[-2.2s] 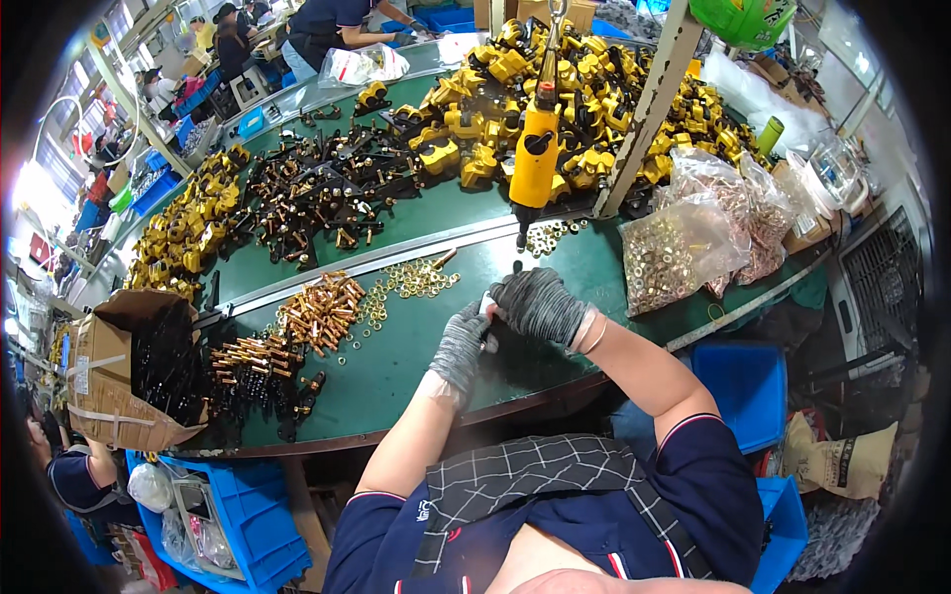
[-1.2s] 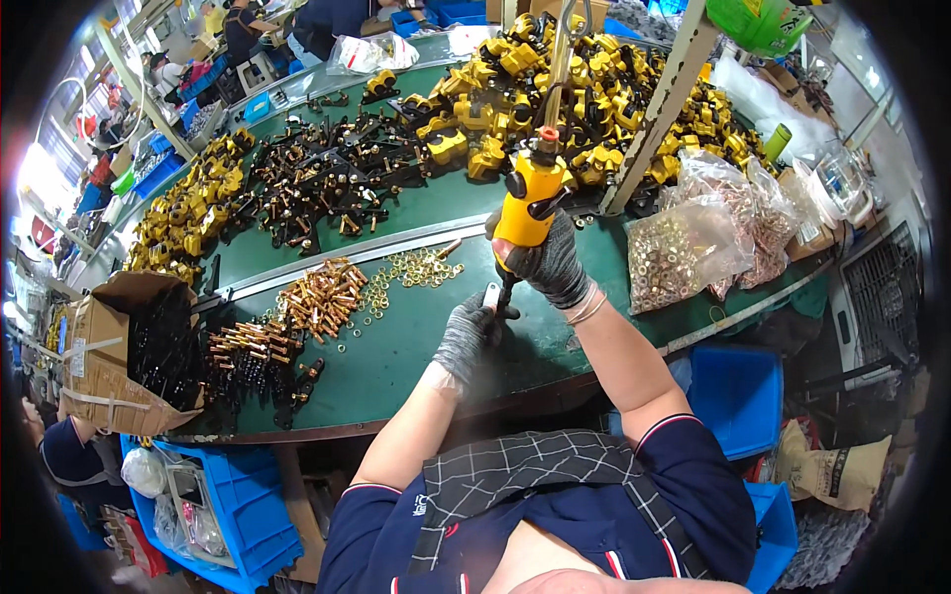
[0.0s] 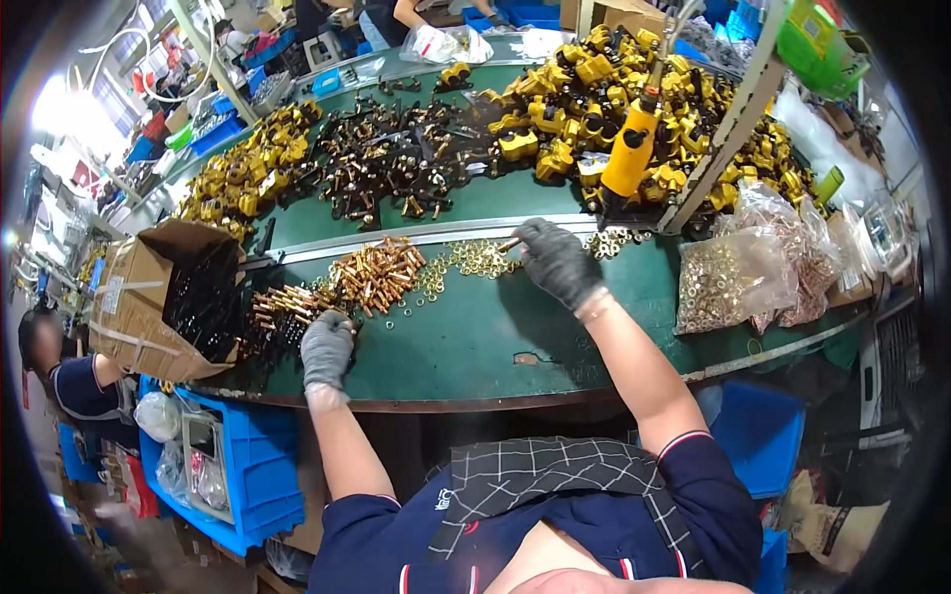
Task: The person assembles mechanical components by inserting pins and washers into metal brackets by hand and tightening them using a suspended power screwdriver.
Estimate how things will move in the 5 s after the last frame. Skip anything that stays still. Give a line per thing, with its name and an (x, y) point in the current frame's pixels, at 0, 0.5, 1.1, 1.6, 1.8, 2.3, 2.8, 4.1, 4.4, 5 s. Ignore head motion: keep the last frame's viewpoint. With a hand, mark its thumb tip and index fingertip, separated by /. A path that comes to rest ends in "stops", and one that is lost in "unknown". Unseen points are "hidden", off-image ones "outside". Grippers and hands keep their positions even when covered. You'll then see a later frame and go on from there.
black metal bracket: hidden (457, 288) (530, 296) (540, 311) (529, 295) (537, 305) (532, 300) (523, 306) stops
copper-colored pin: (510, 245) (535, 270) (545, 303) (555, 309) (540, 304) hidden hidden hidden hidden hidden
left hand: (347, 323)/(347, 320) (426, 296)/(437, 298) (519, 306)/(539, 290) (532, 318)/(554, 308) (524, 298)/(541, 293) (530, 308)/(544, 311) (527, 303)/(539, 306) stops
right hand: (526, 249)/(518, 236) (546, 275)/(544, 273) (551, 309)/(546, 301) (561, 320)/(557, 309) (598, 278)/(598, 269) (615, 271)/(619, 248) (631, 286)/(627, 284) (546, 310)/(548, 303) (542, 311)/(541, 304) (534, 312)/(547, 305)

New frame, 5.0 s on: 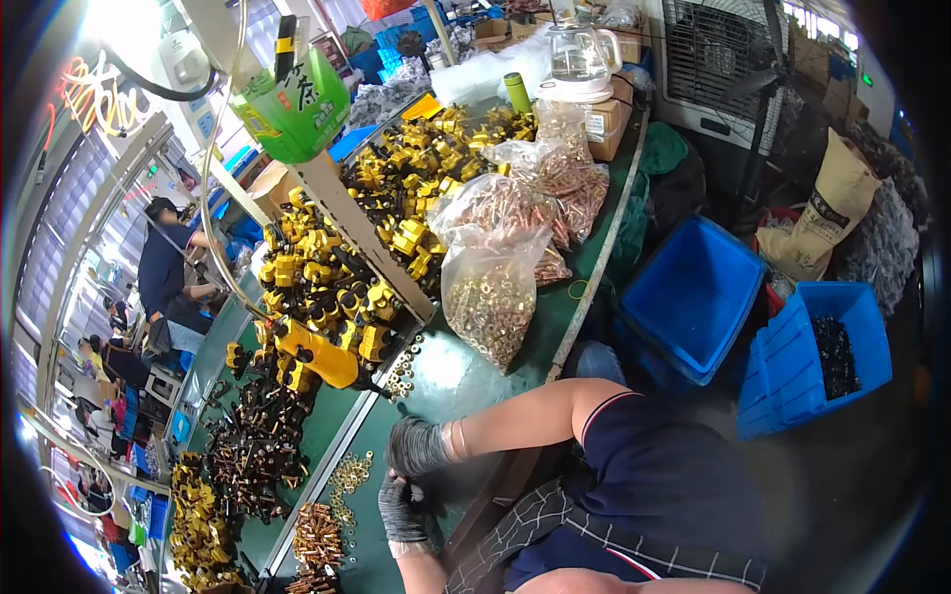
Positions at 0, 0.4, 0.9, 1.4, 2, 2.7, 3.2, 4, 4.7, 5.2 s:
yellow power screwdriver: (319, 356) (303, 325) (310, 384) (297, 418) (325, 426) (299, 350) stops
black metal bracket: (398, 475) (405, 460) (407, 468) (403, 459) (408, 462) (413, 458) (403, 464) (409, 462) (408, 461) (418, 450)
left hand: (401, 476)/(402, 464) (408, 471)/(412, 458) (412, 477)/(412, 462) (405, 465)/(408, 452) (407, 465)/(415, 457) (409, 466)/(415, 456) (404, 472)/(412, 465) (414, 469)/(417, 455) (409, 472)/(414, 459) (421, 461)/(420, 448)
right hand: (408, 473)/(411, 460) (317, 335)/(323, 281) (334, 407)/(324, 346) (328, 443)/(309, 396) (346, 457)/(329, 427) (397, 163)/(394, 155) (386, 161)/(391, 161) (446, 280)/(449, 272) (421, 176)/(410, 153) (426, 138)/(426, 125)

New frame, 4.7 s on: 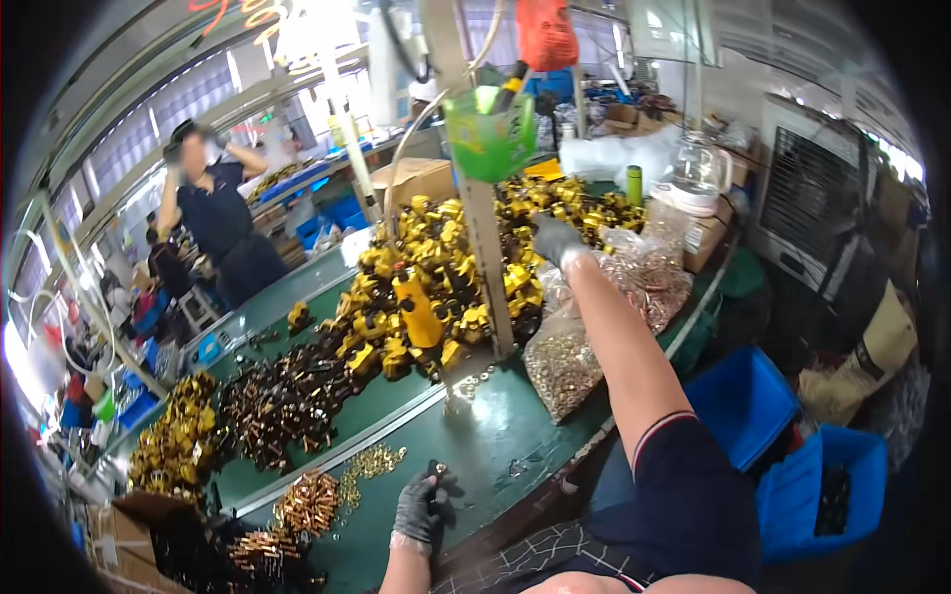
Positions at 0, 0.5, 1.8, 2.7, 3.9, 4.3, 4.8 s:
black metal bracket: hidden hidden hidden hidden (370, 485) (360, 503) (401, 488)
left hand: (434, 479)/(443, 471) (447, 475)/(450, 464) (432, 485)/(437, 475) (302, 471)/(290, 452) (338, 508)/(351, 495) (356, 516)/(352, 493) (403, 500)/(407, 493)
right hand: (541, 236)/(536, 213) (553, 205)/(555, 193) (465, 419)/(459, 408) (477, 441)/(478, 440) (435, 427)/(437, 426) (442, 430)/(442, 424) (448, 425)/(446, 420)

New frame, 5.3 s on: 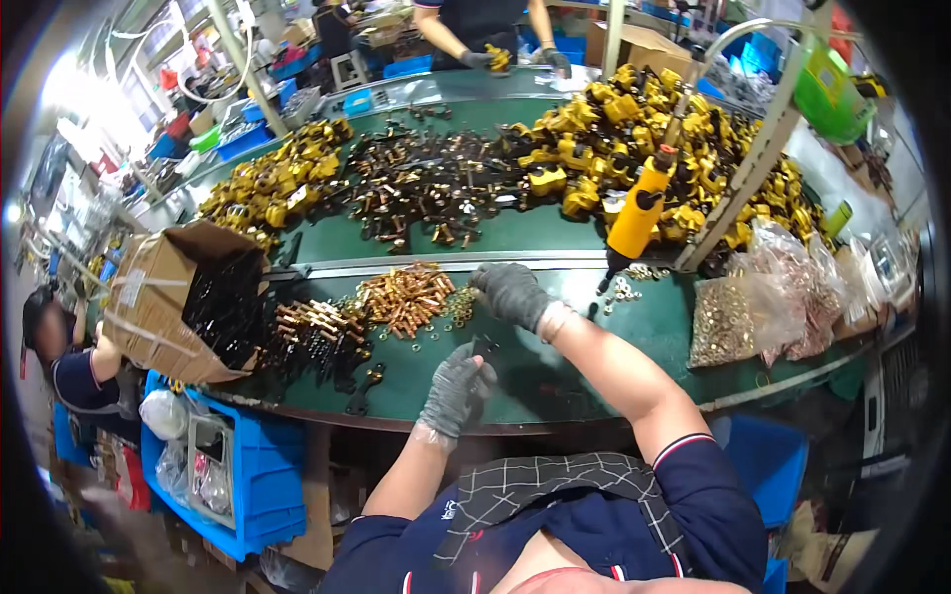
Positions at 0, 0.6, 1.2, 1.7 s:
black metal bracket: (481, 349) (446, 355) (460, 357) (472, 358)
left hand: (481, 359)/(488, 348) (443, 364)/(448, 351) (453, 356)/(449, 325) (546, 389)/(554, 372)
right hand: (479, 292)/(479, 284) (641, 304)/(643, 293) (807, 296)/(817, 279) (737, 271)/(740, 263)

